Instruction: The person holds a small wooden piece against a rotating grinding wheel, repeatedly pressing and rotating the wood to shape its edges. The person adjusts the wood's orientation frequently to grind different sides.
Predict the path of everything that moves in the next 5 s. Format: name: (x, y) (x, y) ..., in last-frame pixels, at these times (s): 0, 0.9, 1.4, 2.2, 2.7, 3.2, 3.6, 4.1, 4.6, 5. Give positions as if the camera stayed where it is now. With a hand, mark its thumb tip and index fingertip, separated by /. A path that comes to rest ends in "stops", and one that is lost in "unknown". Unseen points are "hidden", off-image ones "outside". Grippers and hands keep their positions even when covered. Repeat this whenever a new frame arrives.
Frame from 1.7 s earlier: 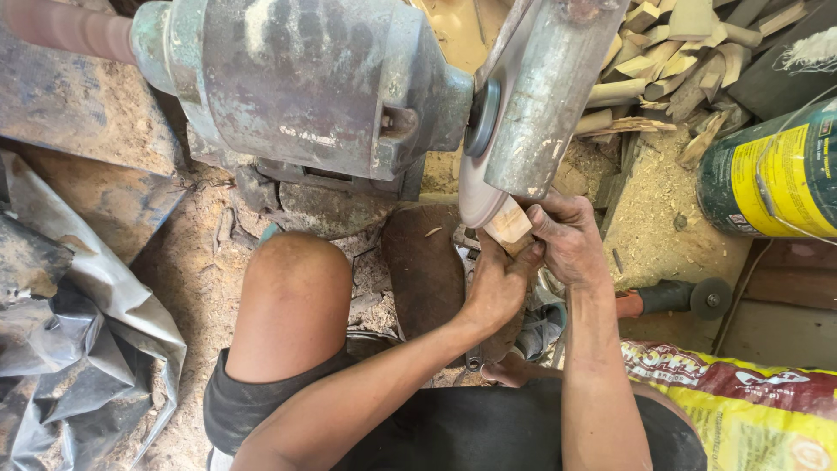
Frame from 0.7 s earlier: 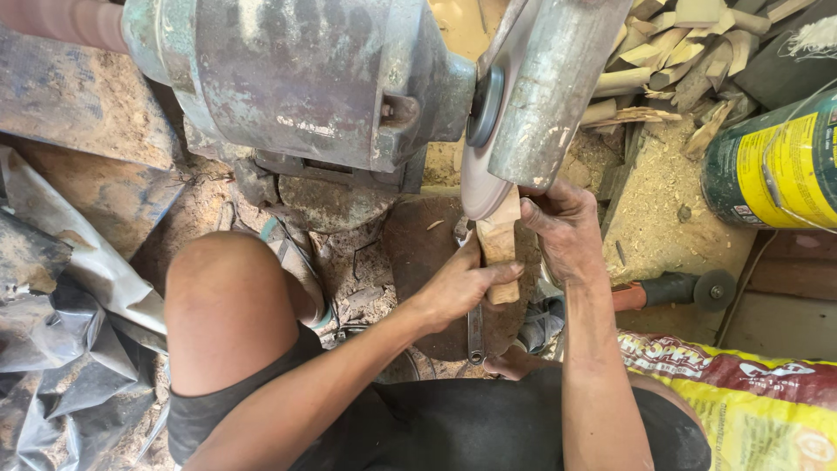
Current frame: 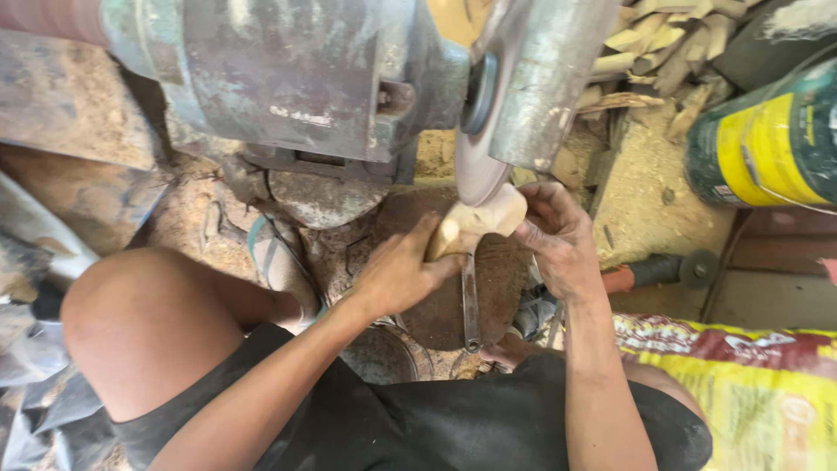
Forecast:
small curved wooden piece: (479, 220) (469, 275) (479, 227) (471, 208) stops
left hand: (455, 266)/(431, 219) (436, 271)/(431, 254) (435, 259)/(432, 213) (451, 241)/(439, 192) (439, 231)/(429, 176) (435, 231)/(426, 176) (443, 237)/(436, 182) (443, 230)/(433, 177) (435, 231)/(428, 179) (433, 228)/(434, 185)
right hand: (515, 224)/(520, 191) (505, 305)/(496, 251) (528, 225)/(511, 192) (512, 214)/(504, 179) (501, 213)/(502, 183) (499, 216)/(502, 184) (515, 223)/(516, 173) (500, 221)/(504, 172) (504, 220)/(505, 168) (508, 220)/(504, 167)

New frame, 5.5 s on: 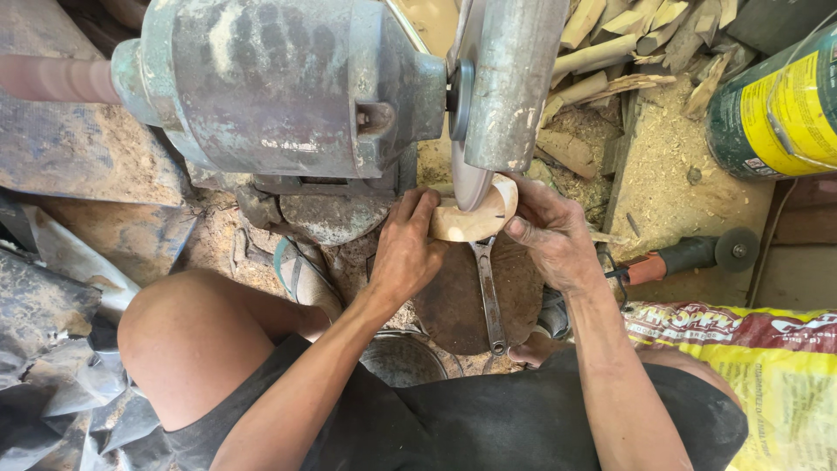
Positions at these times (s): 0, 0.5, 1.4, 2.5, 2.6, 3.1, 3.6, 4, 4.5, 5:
small curved wooden piece: (476, 218) (478, 219) (488, 218) (498, 230) (498, 230) (497, 233) (496, 235) (492, 233) (495, 241) (510, 228)
left hand: (436, 243)/(437, 197) (463, 246)/(448, 202) (512, 249)/(492, 206) (520, 259)/(532, 247) (518, 256)/(533, 247) (509, 244)/(527, 243) (516, 266)/(533, 254) (514, 256)/(528, 248) (523, 284)/(532, 268) (515, 272)/(503, 233)
right hand: (507, 227)/(502, 176) (507, 225)/(499, 174) (511, 211)/(496, 173) (505, 186)/(498, 158) (503, 186)/(498, 157) (504, 179)/(505, 144) (506, 192)/(505, 165) (498, 180)/(502, 151) (502, 206)/(505, 180) (534, 245)/(527, 183)

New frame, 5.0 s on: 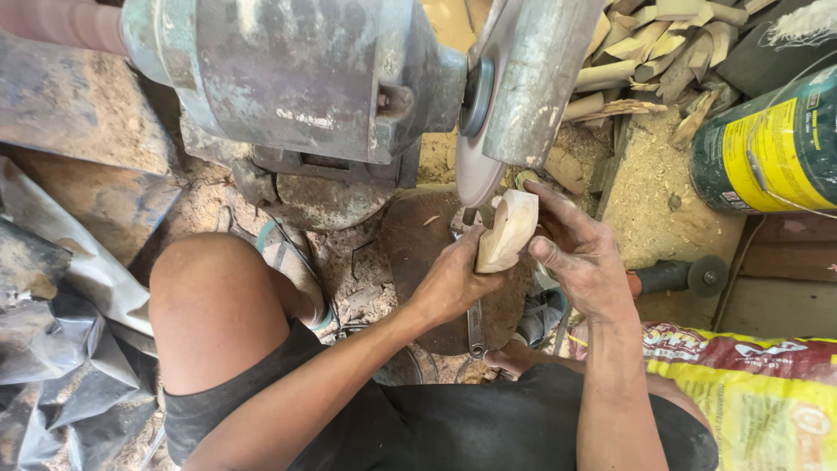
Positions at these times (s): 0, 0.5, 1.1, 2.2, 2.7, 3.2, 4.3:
small curved wooden piece: (509, 232) (491, 222) (491, 233) (511, 235) (488, 243) (482, 222) (479, 217)
left hand: (508, 275)/(500, 236) (507, 270)/(503, 248) (519, 276)/(518, 273) (473, 266)/(456, 215) (434, 253)/(436, 198) (414, 218)/(413, 189) (432, 249)/(430, 192)
right hand: (534, 247)/(530, 189) (509, 224)/(504, 176) (502, 198)/(502, 164) (551, 237)/(537, 194) (521, 274)/(515, 215) (526, 241)/(517, 203) (513, 216)/(507, 188)

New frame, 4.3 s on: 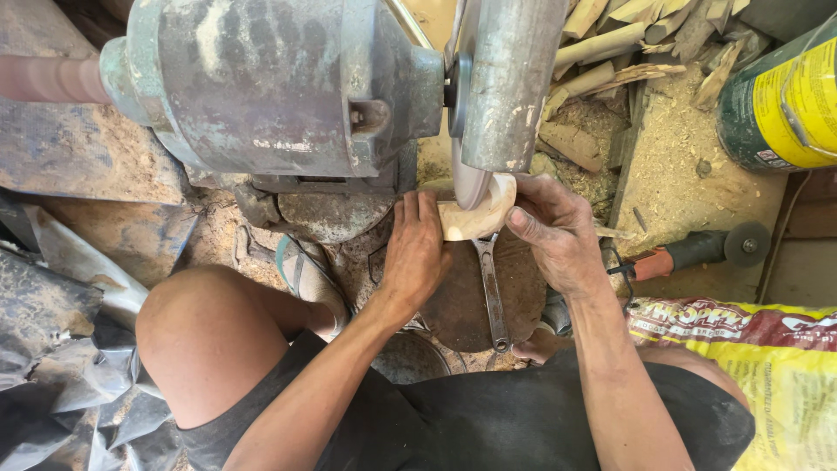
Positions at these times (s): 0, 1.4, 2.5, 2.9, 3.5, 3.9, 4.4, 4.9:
small curved wooden piece: (479, 215) (494, 222) (503, 228) (510, 232) (502, 272) (521, 259) (502, 230) (487, 229)
left hand: (436, 251)/(427, 193) (519, 265)/(513, 243) (524, 272)/(517, 274) (503, 300)/(467, 246) (475, 310)/(450, 260) (487, 301)/(504, 273) (504, 274)/(521, 267) (505, 278)/(518, 261)
right hand: (511, 214)/(503, 183) (507, 201)/(502, 182) (532, 185)/(526, 172) (556, 224)/(534, 198) (564, 269)/(543, 233) (562, 276)/(568, 189) (544, 187)/(516, 160) (510, 155)/(490, 142)

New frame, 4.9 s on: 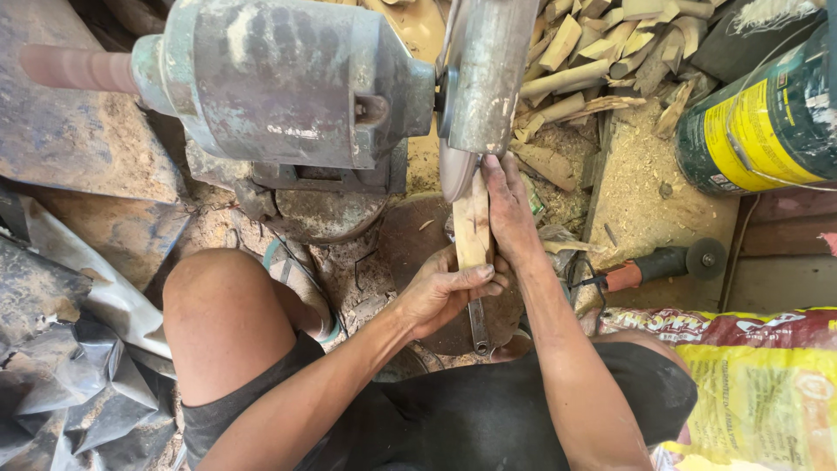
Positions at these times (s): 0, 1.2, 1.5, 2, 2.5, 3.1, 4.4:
left hand: (486, 268)/(498, 256) (487, 271)/(497, 259) (487, 260)/(494, 248) (486, 233)/(494, 230) (486, 251)/(493, 240) (484, 264)/(493, 235) (472, 238)/(488, 224)
right hand: (492, 158)/(475, 150) (487, 160)/(474, 148) (493, 151)/(476, 146) (492, 138)/(484, 129) (486, 149)/(471, 152) (490, 141)/(475, 145) (485, 141)/(474, 143)

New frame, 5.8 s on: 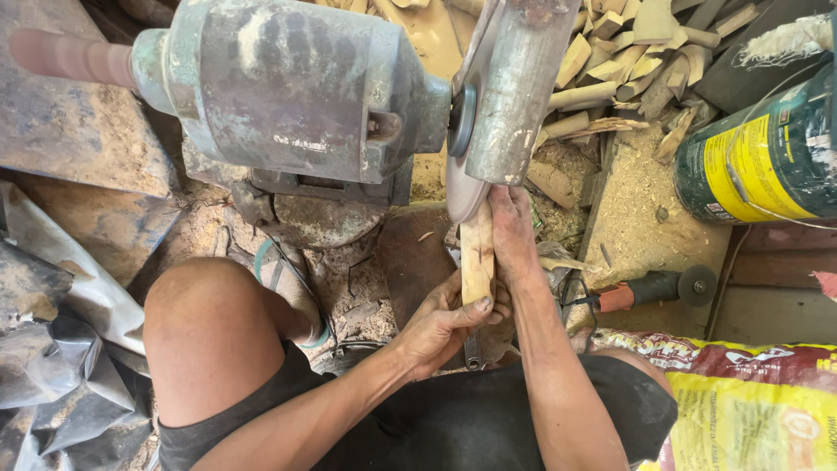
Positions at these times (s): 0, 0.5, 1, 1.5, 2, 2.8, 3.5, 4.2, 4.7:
small curved wooden piece: (477, 254) (475, 238) (476, 226) (479, 221) (483, 221) (473, 222) (476, 236) (471, 239) (476, 225)
left hand: (490, 305)/(498, 275) (484, 279)/(494, 261) (482, 245)/(491, 226) (483, 235)/(494, 224) (487, 230)/(495, 218) (488, 243)/(491, 226) (485, 278)/(498, 271) (486, 290)/(493, 273) (488, 257)/(493, 238)
right hand: (496, 178)/(469, 197) (499, 155)/(490, 153) (499, 137)/(489, 132) (514, 118)/(491, 114) (516, 123)/(490, 125) (507, 121)/(483, 120) (492, 156)/(473, 155) (487, 159)/(469, 167) (506, 121)/(487, 120)

